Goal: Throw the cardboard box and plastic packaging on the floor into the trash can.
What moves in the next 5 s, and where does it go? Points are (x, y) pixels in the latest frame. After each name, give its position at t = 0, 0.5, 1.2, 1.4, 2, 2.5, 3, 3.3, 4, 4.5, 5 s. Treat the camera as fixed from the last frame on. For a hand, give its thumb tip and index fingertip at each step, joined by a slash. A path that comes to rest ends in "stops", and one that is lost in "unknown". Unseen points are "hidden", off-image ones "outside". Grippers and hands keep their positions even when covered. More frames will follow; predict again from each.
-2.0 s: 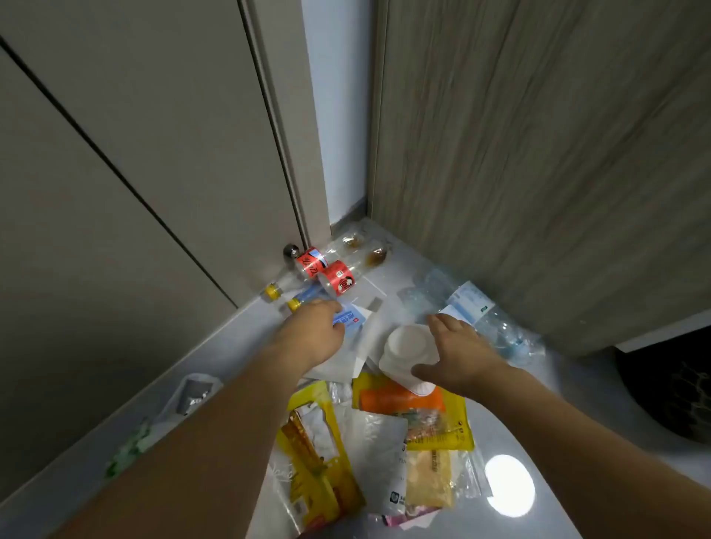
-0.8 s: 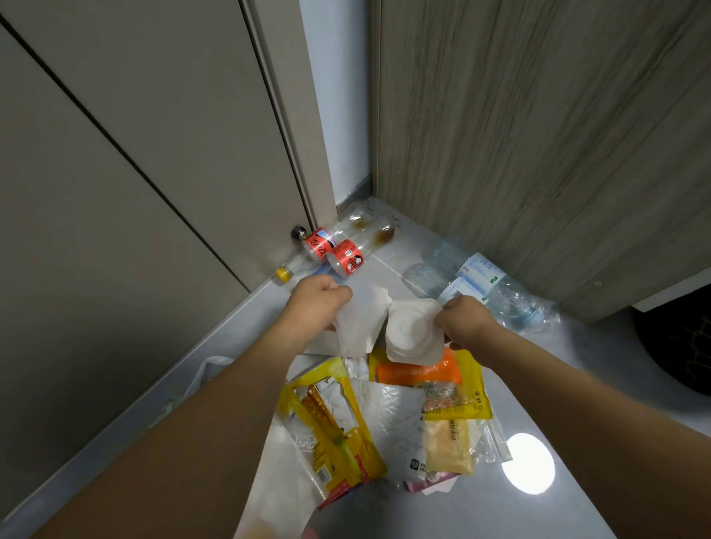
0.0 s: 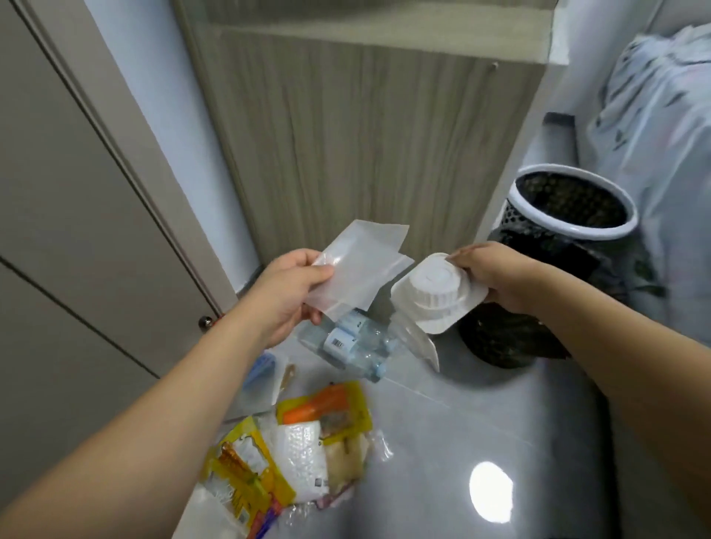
white plastic cup-shaped tray: (438, 291) (617, 229) (570, 304) (570, 304) hidden hidden hidden hidden hidden hidden hidden
glossy translucent plastic bag: (358, 267) (556, 222) (552, 265) (548, 284) hidden hidden hidden hidden hidden hidden hidden
blue sachet: (258, 369) (258, 369) (258, 369) (258, 369) (258, 369) (258, 369) (258, 362) (226, 358) (178, 379) (157, 385) (262, 287)
frosted white pouch: (256, 396) (256, 396) (256, 396) (256, 396) (256, 396) (256, 396) (256, 396) (256, 396) (240, 408) (232, 395) (333, 313)
left hand: (330, 269)/(332, 269) (514, 226)/(526, 223) (534, 248)/(542, 251) (539, 263)/(540, 263) (448, 281)/(442, 267) (225, 384)/(227, 376) (250, 378)/(239, 361) (206, 375)/(211, 376) (149, 396)/(164, 394) (123, 404)/(140, 402) (225, 288)/(236, 292)
right hand: (449, 260)/(442, 269) (648, 215)/(639, 217) (607, 259)/(599, 264) (585, 275)/(587, 276) (499, 291)/(492, 285) (311, 374)/(313, 364) (291, 376)/(291, 362) (281, 371)/(280, 364) (260, 398)/(252, 372) (243, 372)/(245, 370) (348, 292)/(353, 297)

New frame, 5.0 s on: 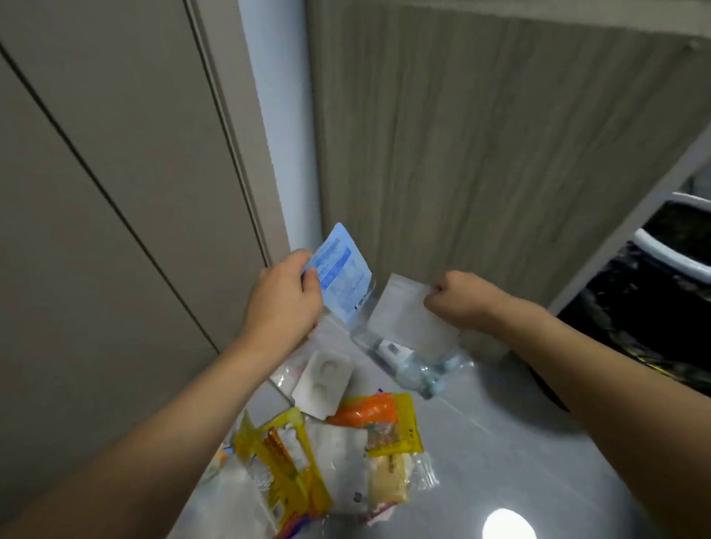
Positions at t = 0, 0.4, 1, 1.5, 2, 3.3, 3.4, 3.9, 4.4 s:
blue sachet: (341, 273) (559, 259) (707, 267) (654, 316) hidden hidden hidden hidden hidden
frosted white pouch: (411, 316) (613, 316) outside outside hidden hidden hidden hidden hidden
white cardboard insert with two holes: (322, 383) (322, 383) (322, 383) (322, 383) (322, 383) (322, 383) (322, 383) (337, 367) (384, 317)
white bubble mailer: (339, 465) (339, 465) (339, 465) (339, 465) (339, 465) (346, 467) (350, 453) (401, 411) (443, 384)
yellow printed snack bag: (283, 467) (283, 467) (283, 467) (283, 467) (283, 467) (296, 468) (300, 460) (314, 459) (314, 459)
left hand: (308, 267)/(317, 273) (543, 241)/(539, 257) (710, 240)/(693, 257) (673, 295)/(663, 300) (605, 318)/(600, 301) (283, 396)/(289, 388) (295, 390)/(295, 384) (325, 370)/(317, 369) (366, 313)/(365, 311)
right hand: (431, 296)/(434, 302) (646, 295)/(635, 302) outside outside (679, 343)/(667, 325) (348, 443)/(348, 441) (355, 436)/(363, 431) (398, 379)/(391, 361) (452, 357)/(431, 342)

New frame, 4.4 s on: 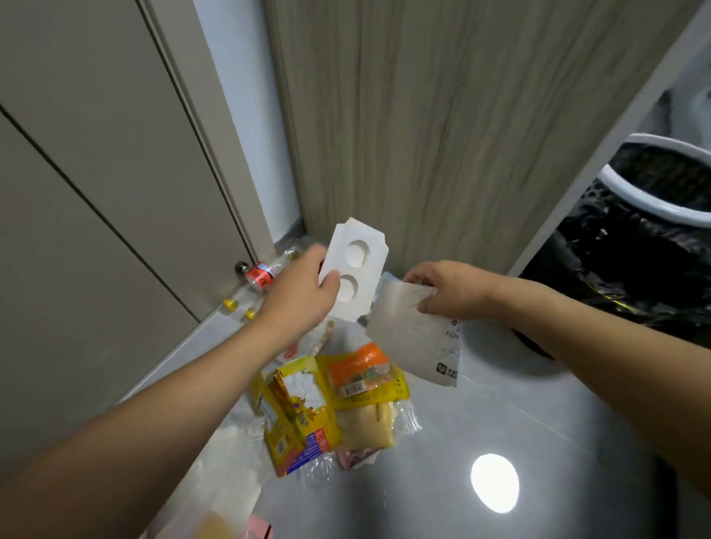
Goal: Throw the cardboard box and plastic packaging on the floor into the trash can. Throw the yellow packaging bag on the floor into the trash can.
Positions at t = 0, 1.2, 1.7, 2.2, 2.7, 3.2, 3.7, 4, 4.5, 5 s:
white cardboard insert with two holes: (353, 269) (638, 213) (594, 277) stops
white bubble mailer: (416, 331) (661, 272) hidden hidden hidden hidden hidden hidden hidden hidden
yellow printed snack bag: (294, 413) (294, 413) (294, 413) (294, 413) (294, 413) (288, 425) (296, 436) (294, 411) (276, 338) (292, 335)
left hand: (336, 267)/(335, 265) (662, 191)/(655, 190) (640, 236)/(630, 236) (430, 278)/(426, 270) (263, 382)/(287, 359) (278, 387)/(287, 378) (291, 388)/(309, 377) (273, 380)/(285, 366) (261, 328)/(255, 327) (273, 325)/(271, 326)
right hand: (422, 304)/(402, 292) outside (692, 262)/(683, 252) (484, 301)/(476, 272) (342, 389)/(343, 373) (334, 406)/(341, 394) (363, 370)/(383, 352) (356, 371)/(388, 345) (359, 371)/(393, 339) (382, 353)/(383, 352)

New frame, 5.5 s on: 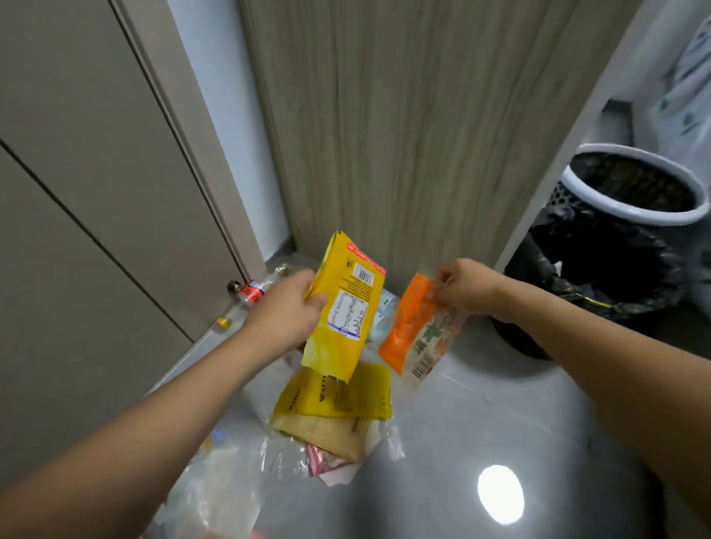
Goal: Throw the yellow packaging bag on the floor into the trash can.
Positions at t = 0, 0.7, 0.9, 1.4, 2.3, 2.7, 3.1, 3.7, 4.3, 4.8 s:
yellow printed snack bag: (344, 307) (626, 230) (656, 208) (606, 260) (617, 273) stops
orange and clear wrapper: (422, 329) (677, 243) (635, 275) (659, 284) hidden hidden hidden hidden hidden hidden
bright yellow WAITU pouch: (347, 391) (347, 391) (347, 391) (347, 391) (347, 391) (347, 391) (351, 392) (357, 385) (485, 292) (675, 225)
pale yellow WAITU pouch: (322, 428) (322, 428) (322, 428) (322, 428) (322, 428) (322, 428) (326, 425) (304, 415) (408, 334) (637, 232)
left hand: (324, 290)/(325, 289) (602, 203)/(595, 215) (629, 183)/(620, 191) (629, 219)/(600, 224) (395, 306)/(393, 301) (282, 393)/(285, 385) (297, 407)/(275, 407) (277, 398)/(280, 393) (377, 293)/(383, 297) (593, 196)/(589, 204)
right hand: (430, 296)/(436, 297) outside (691, 256)/(684, 264) (676, 261)/(666, 257) (462, 312)/(455, 301) (360, 383)/(359, 365) (332, 381)/(335, 344) (347, 352)/(347, 353) (497, 252)/(485, 251) outside

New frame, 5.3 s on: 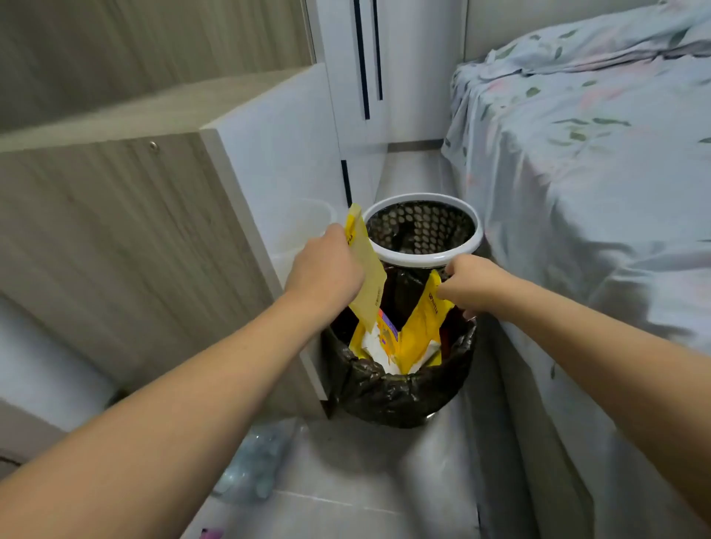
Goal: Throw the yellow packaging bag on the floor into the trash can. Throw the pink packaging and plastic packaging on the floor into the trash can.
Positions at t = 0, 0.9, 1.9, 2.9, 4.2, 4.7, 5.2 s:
pale yellow WAITU pouch: (364, 269) (368, 313) stops
pink foil packet: outside outside outside outside (408, 347) stops
small magenta wrapper: (211, 533) (211, 533) (211, 533) (198, 526) hidden hidden hidden
left hand: (339, 253)/(342, 254) (312, 365)/(312, 358) outside outside (366, 323)/(367, 327) (195, 466)/(201, 460) outside
right hand: (444, 292)/(448, 294) (366, 355)/(361, 332) outside outside (428, 314)/(425, 315) (252, 443)/(253, 422) outside

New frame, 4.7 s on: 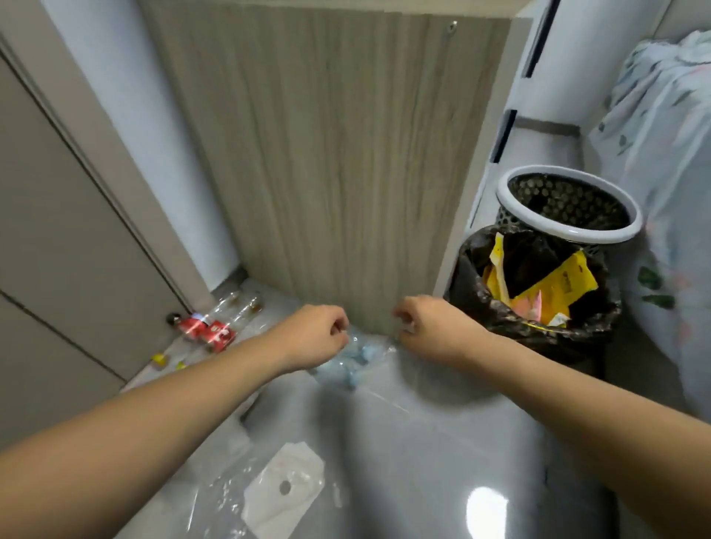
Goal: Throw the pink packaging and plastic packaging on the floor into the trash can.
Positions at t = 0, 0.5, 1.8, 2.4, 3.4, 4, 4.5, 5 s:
white cardboard piece with one hole: (284, 489) (284, 489) (290, 507) (310, 378) (525, 238) (522, 303) hidden hidden
clear crinkled plastic wrapper: (222, 502) (222, 502) (332, 368) (366, 303) (529, 272) (529, 262) stops
left hand: (345, 333)/(346, 331) (219, 463)/(224, 461) (287, 527)/(267, 475) (300, 362)/(306, 360) (521, 225)/(527, 228) (525, 260)/(529, 266) (441, 277)/(434, 281) (237, 352)/(233, 357)
right hand: (400, 331)/(396, 316) (285, 457)/(285, 428) (353, 383)/(347, 392) (436, 303)/(415, 313) (559, 275)/(557, 282) (584, 267)/(571, 247) (476, 273)/(469, 261) (303, 396)/(301, 378)

